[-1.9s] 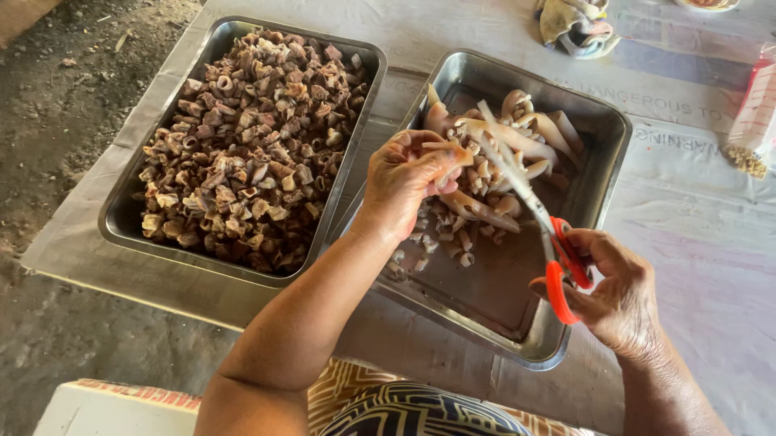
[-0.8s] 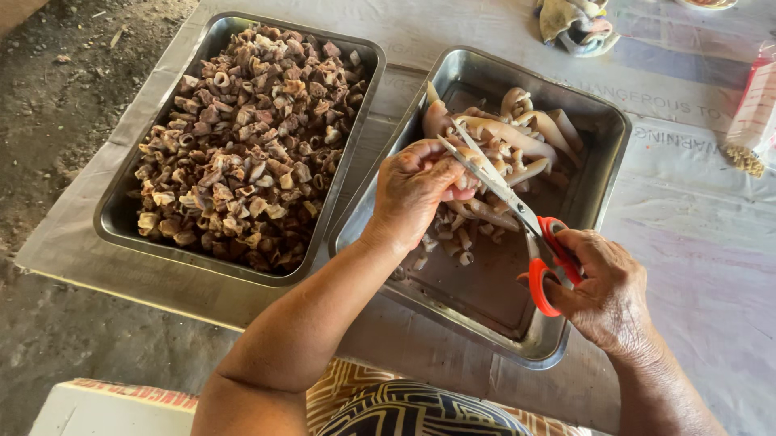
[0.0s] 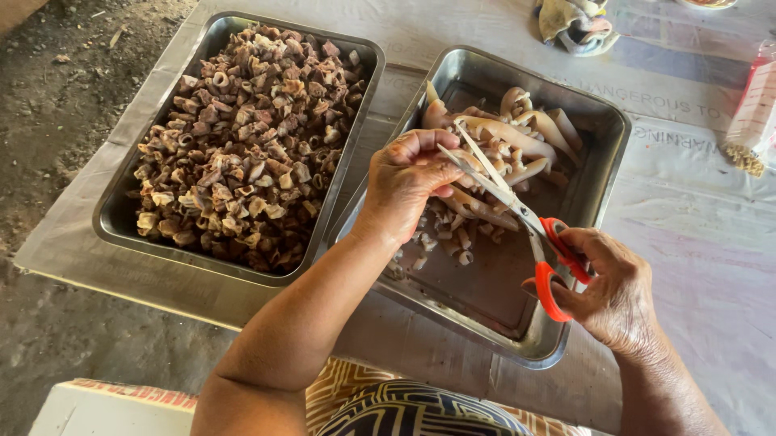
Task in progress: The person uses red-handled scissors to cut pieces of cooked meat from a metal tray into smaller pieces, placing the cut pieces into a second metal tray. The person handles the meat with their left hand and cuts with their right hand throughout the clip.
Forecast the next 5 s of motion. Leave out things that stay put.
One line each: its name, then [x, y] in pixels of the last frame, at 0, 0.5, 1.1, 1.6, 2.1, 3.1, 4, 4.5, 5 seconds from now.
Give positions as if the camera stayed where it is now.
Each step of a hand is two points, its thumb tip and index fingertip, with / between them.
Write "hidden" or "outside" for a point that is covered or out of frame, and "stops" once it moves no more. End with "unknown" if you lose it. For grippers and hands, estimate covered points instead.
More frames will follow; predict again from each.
red-handled scissors: [527, 217] [547, 206] [526, 217] [528, 214] [526, 215] [554, 209] [529, 224] [582, 183] [596, 172]
short pale meat piece: [458, 161] [462, 162] [472, 153] [455, 144] [471, 151] [460, 160] [454, 165] hidden hidden
long pale meat strip: [478, 208] [478, 208] [478, 208] [478, 208] [478, 208] [478, 208] [478, 208] [478, 208] [473, 166]
left hand: [456, 160]/[455, 143] [453, 156]/[455, 137] [462, 161]/[457, 151] [448, 142]/[448, 139] [463, 157]/[467, 147] [450, 159]/[446, 128] [453, 156]/[457, 145] [460, 207]/[461, 202] [456, 170]/[445, 183]
right hand: [532, 282]/[561, 235] [540, 280]/[566, 240] [529, 281]/[550, 243] [530, 284]/[562, 237] [528, 273]/[551, 242] [545, 278]/[575, 232] [532, 281]/[552, 251] [582, 253]/[598, 221] [597, 248]/[608, 218]

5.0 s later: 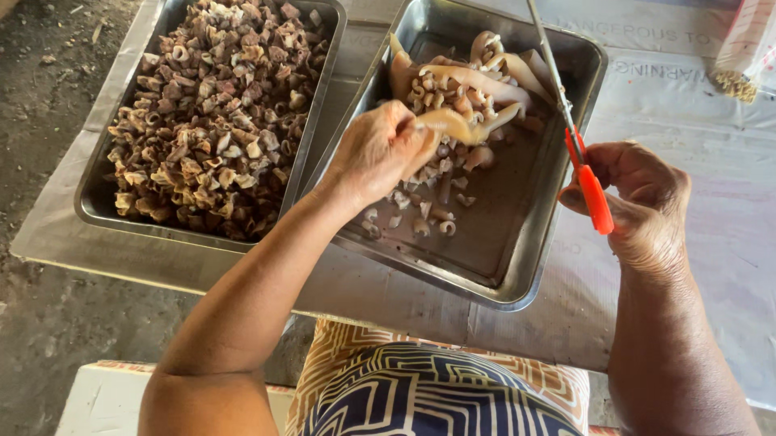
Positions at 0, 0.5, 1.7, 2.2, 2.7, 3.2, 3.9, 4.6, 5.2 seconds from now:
red-handled scissors: [566, 114] [561, 115] [500, 177] [536, 146] [548, 135] [569, 119] [528, 162] [508, 171] [501, 171]
long pale meat strip: [441, 122] [361, 190] [361, 190] [417, 193] [421, 164] [395, 162] stops
small pinkish meat chunk: [479, 157] [479, 157] [479, 157] [479, 157] [479, 157] [460, 138] [429, 107] [422, 128] [426, 115]
left hand: [422, 128]/[414, 143] [433, 205]/[430, 209] [411, 124]/[424, 124] [402, 191]/[395, 176] [413, 167]/[414, 145] [492, 167]/[489, 168] [423, 114]/[432, 109] [422, 128]/[430, 124] [425, 124]/[424, 117]
right hand: [571, 194]/[582, 162] [559, 195]/[577, 167] [515, 236]/[533, 189] [547, 216]/[562, 180] [555, 204]/[573, 170] [572, 195]/[590, 166] [544, 220]/[561, 172] [534, 222]/[543, 190] [511, 238]/[532, 185]

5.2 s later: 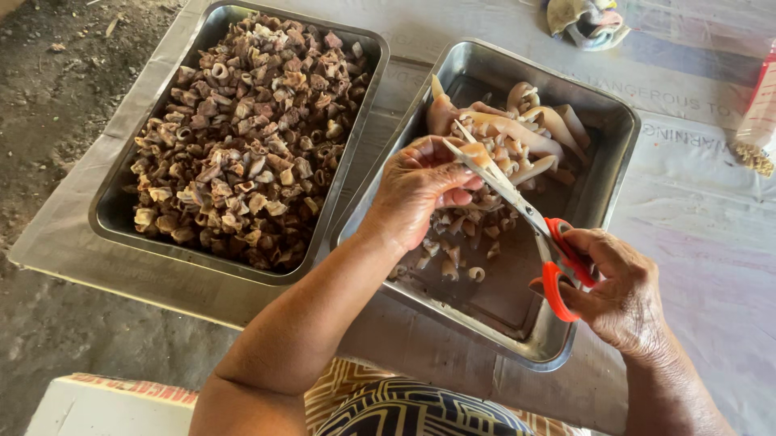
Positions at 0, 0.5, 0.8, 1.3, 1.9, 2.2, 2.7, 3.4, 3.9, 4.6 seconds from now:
red-handled scissors: [533, 216] [564, 210] [535, 218] [555, 213] [538, 217] [550, 217] [537, 215] [575, 192] [565, 205] [557, 209]
long pale meat strip: [447, 203] [447, 203] [447, 203] [447, 203] [447, 203] [447, 203] [447, 203] [450, 165] [443, 140] [444, 172]
small pinkish meat chunk: [473, 155] [454, 152] [458, 167] [448, 145] [474, 151] [463, 153] [463, 150] hidden hidden hidden
left hand: [467, 163]/[465, 155] [456, 151]/[446, 112] [461, 176]/[445, 105] [436, 144]/[446, 130] [459, 163]/[462, 149] [456, 154]/[455, 142] [465, 157]/[463, 131] [431, 164]/[441, 167] [440, 135]/[448, 141] [452, 150]/[466, 147]
right hand: [538, 284]/[564, 233] [565, 280]/[591, 230] [555, 282]/[570, 229] [557, 281]/[585, 231] [552, 279]/[567, 243] [555, 288]/[578, 239] [551, 272]/[565, 242] [573, 260]/[595, 230] [570, 275]/[592, 228] [572, 261]/[581, 234]

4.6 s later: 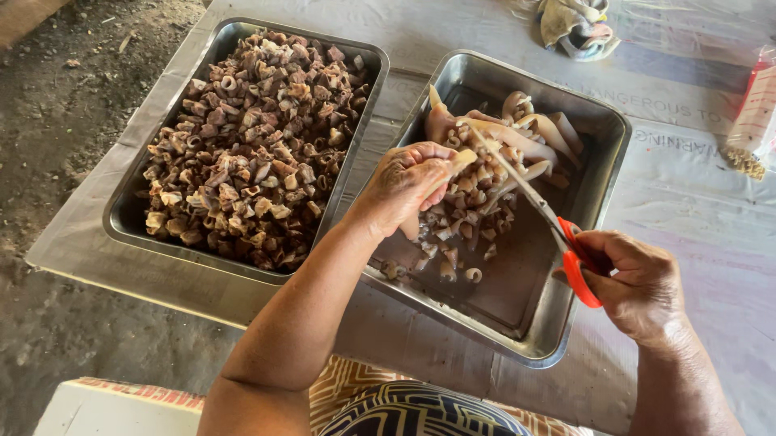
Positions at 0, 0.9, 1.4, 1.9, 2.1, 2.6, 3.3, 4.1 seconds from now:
red-handled scissors: [549, 216] [545, 224] [530, 225] [556, 209] [546, 221] [528, 223] [531, 228] [524, 228]
long pale meat strip: [439, 179] [442, 180] [443, 196] [445, 181] [440, 190] [438, 197] [438, 207] [446, 187]
left hand: [448, 160]/[461, 157] [444, 171]/[453, 138] [460, 183]/[462, 158] [457, 166]/[469, 163] [456, 163]/[463, 157] [458, 172]/[459, 167] [459, 194]/[433, 113] [461, 172]/[426, 105]
right hand: [565, 265]/[574, 239] [558, 289]/[570, 245] [556, 279]/[559, 247] [570, 272]/[579, 243] [558, 281]/[572, 243] [551, 275]/[558, 249] [568, 277]/[567, 244] [541, 285]/[549, 246]

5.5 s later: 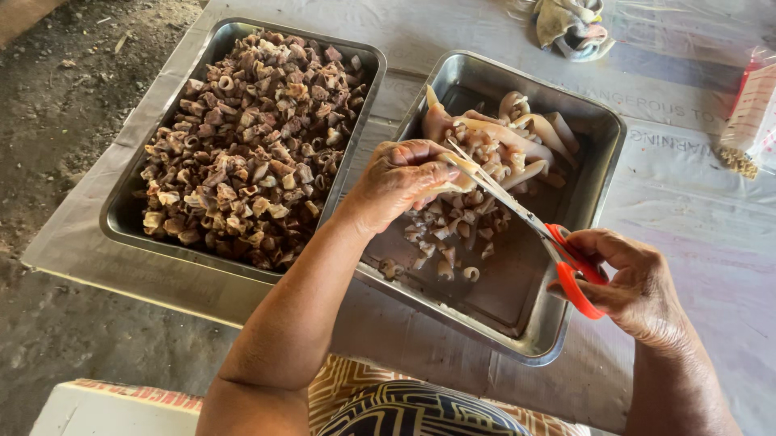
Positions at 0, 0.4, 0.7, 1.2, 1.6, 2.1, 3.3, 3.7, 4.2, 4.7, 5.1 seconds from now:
red-handled scissors: [536, 224] [533, 217] [538, 218] [529, 221] [551, 211] [521, 224] [540, 217] [524, 226] [521, 216] [539, 225] [531, 229]
long pale meat strip: [453, 178] [457, 167] [456, 160] [460, 168] [446, 162] [451, 166] [438, 144] [441, 152] [455, 172] [441, 191] [433, 210]
left hand: [451, 167]/[457, 169] [447, 158]/[457, 157] [449, 157]/[459, 142] [459, 161]/[467, 151] [446, 152]/[452, 140] [453, 160]/[449, 148] [434, 136]/[438, 131] [439, 139]/[445, 140] [457, 153]/[467, 153] [451, 179]/[455, 169] [457, 201]/[454, 184]
right hand: [554, 283]/[560, 245] [554, 276]/[560, 246] [550, 289]/[561, 243] [542, 286]/[553, 248] [559, 281]/[573, 240] [534, 290]/[545, 251] [564, 288]/[566, 252] [547, 295]/[553, 264] [543, 286]/[544, 255] [561, 288]/[571, 240] [566, 281]/[564, 237]

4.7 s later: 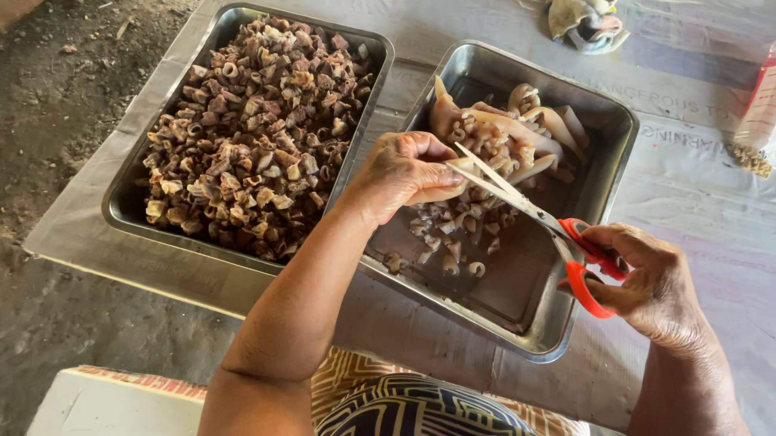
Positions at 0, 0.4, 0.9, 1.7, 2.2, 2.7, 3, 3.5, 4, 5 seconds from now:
red-handled scissors: [544, 218] [536, 222] [534, 227] [552, 209] [535, 221] [530, 225] [555, 207] [522, 236] [546, 329] [587, 394]
metal tray with pale meat strips: [495, 199] [495, 199] [495, 199] [495, 199] [495, 199] [495, 199] [495, 199] [495, 199] [494, 234] [509, 258]
long pale meat strip: [446, 182] [437, 201] [437, 205] [446, 186] [448, 182] [452, 185] [451, 188] [427, 251] [430, 342] [442, 283]
left hand: [457, 169]/[461, 160] [462, 192]/[459, 174] [453, 199]/[456, 137] [455, 185]/[439, 113] [457, 168]/[432, 101] [457, 176]/[434, 100] [451, 185]/[457, 135] [421, 238]/[428, 209] [408, 325]/[425, 300] [434, 283]/[420, 287]
right hand: [565, 282]/[577, 233] [571, 275]/[570, 230] [563, 285]/[571, 229] [562, 280]/[575, 238] [554, 287]/[569, 240] [552, 280]/[562, 244] [564, 260]/[577, 236] [537, 306]/[546, 277] [569, 399]/[574, 373] outside

